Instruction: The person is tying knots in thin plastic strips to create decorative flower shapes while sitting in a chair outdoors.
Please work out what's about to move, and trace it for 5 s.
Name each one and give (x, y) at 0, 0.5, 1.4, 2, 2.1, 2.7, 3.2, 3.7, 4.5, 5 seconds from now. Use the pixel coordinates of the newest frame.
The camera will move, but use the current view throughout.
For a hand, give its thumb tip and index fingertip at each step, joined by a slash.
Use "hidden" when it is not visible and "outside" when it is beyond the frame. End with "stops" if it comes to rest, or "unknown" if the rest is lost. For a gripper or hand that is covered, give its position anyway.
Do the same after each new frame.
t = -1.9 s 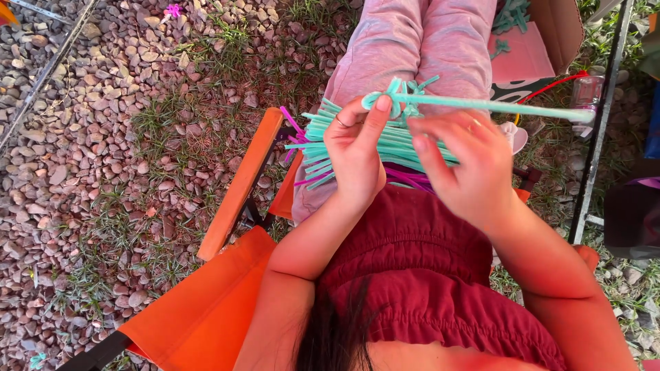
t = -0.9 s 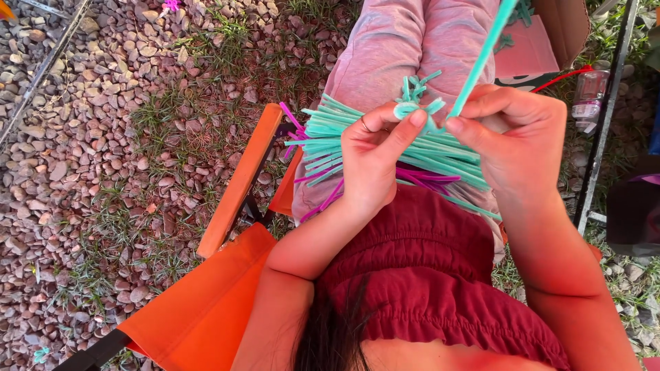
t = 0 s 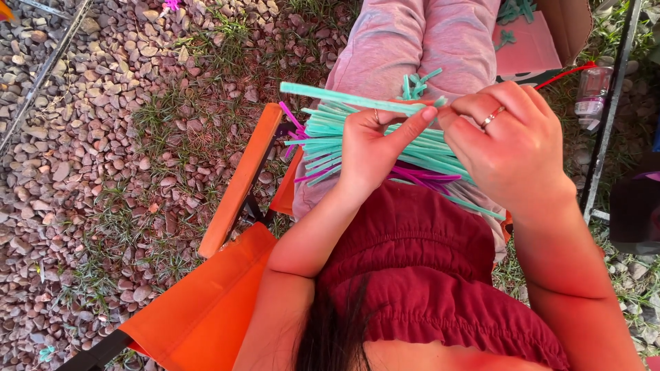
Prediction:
teal pipe cleaner flower: (425, 107) (420, 105) (413, 100) (427, 111) (431, 116) (406, 100) (414, 121) (417, 130) (413, 106) (406, 105)
left hand: (433, 117)/(436, 108) (416, 109)/(407, 122) (417, 105)/(413, 104) (427, 113)/(423, 116) (432, 118)/(428, 115) (412, 111)/(406, 104) (418, 137)/(406, 137) (416, 144)/(414, 134) (421, 121)/(417, 118) (408, 113)/(406, 113)
right hand: (448, 102)/(458, 122) (442, 98)/(442, 108) (436, 99)/(441, 93) (441, 116)/(439, 117) (440, 115)/(443, 119) (449, 94)/(448, 87) (431, 93)/(437, 115) (433, 97)/(438, 125) (439, 100)/(436, 91) (419, 116)/(423, 108)

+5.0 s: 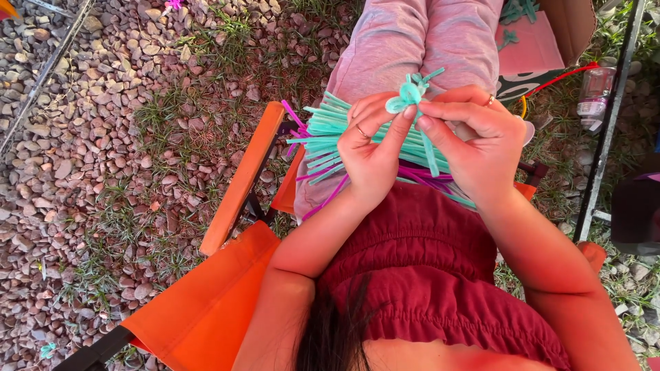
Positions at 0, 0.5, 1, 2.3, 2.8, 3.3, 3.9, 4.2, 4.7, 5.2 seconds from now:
teal pipe cleaner flower: (409, 104) (416, 114) (421, 126) (431, 152) (422, 146) (433, 152) (437, 176) (432, 163) (384, 110) (395, 118)
left hand: (411, 112)/(410, 112) (417, 125)/(412, 121) (426, 142)/(424, 145) (434, 171)/(434, 175) (427, 158)/(417, 162) (422, 148)/(424, 153) (443, 198)/(442, 192) (438, 173)/(428, 170) (387, 119)/(381, 116) (392, 125)/(386, 116)
right hand: (422, 116)/(426, 107) (473, 99)/(440, 100) (437, 122)/(437, 117) (443, 156)/(438, 152) (438, 142)/(437, 136) (439, 143)/(445, 142) (451, 182)/(449, 184) (442, 159)/(445, 154) (418, 127)/(403, 130) (423, 128)/(423, 120)

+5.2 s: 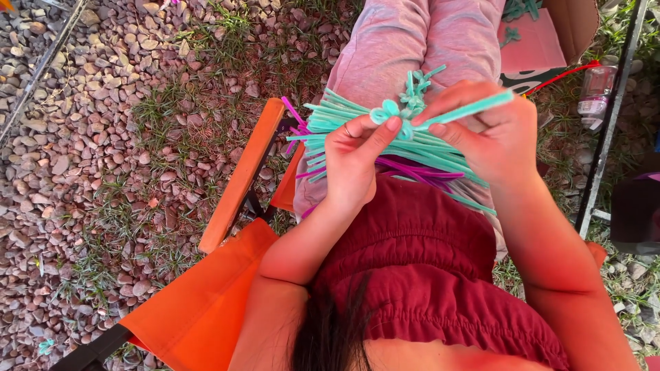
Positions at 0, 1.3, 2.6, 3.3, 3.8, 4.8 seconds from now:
teal pipe cleaner flower: (396, 117) (411, 142) (408, 137) (416, 148) (421, 125) (413, 129)
left hand: (393, 125)/(387, 116) (417, 152)/(413, 148) (411, 145)/(403, 145) (416, 150)/(414, 153) (419, 135)/(416, 128) (413, 135)/(415, 126)
right hand: (424, 129)/(425, 120) (437, 136)/(429, 142) (429, 129)/(422, 136) (424, 141)/(446, 142) (433, 114)/(443, 116) (423, 122)/(421, 120)

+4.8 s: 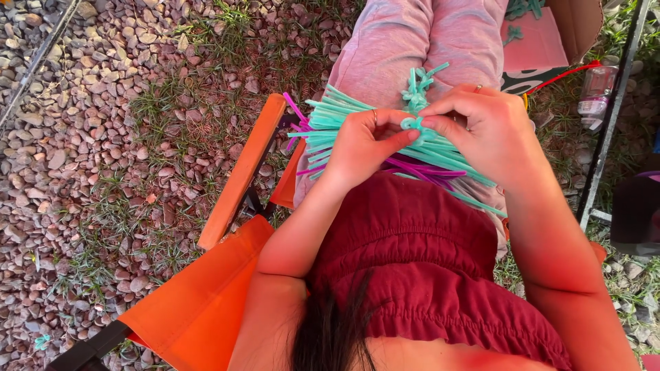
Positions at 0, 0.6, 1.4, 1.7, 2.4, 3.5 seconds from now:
teal pipe cleaner flower: (417, 127) (425, 134) (419, 147) (413, 153) (413, 177) (408, 186)
left hand: (416, 133)/(418, 124) (417, 144)/(416, 124) (411, 156)/(427, 122) (407, 154)/(412, 138) (406, 176)/(410, 163) (410, 182)/(418, 174)
right hand: (427, 119)/(425, 117) (436, 120)/(435, 117) (434, 143)/(435, 139) (428, 161)/(428, 143) (425, 159)/(426, 164) (415, 168)/(418, 176)

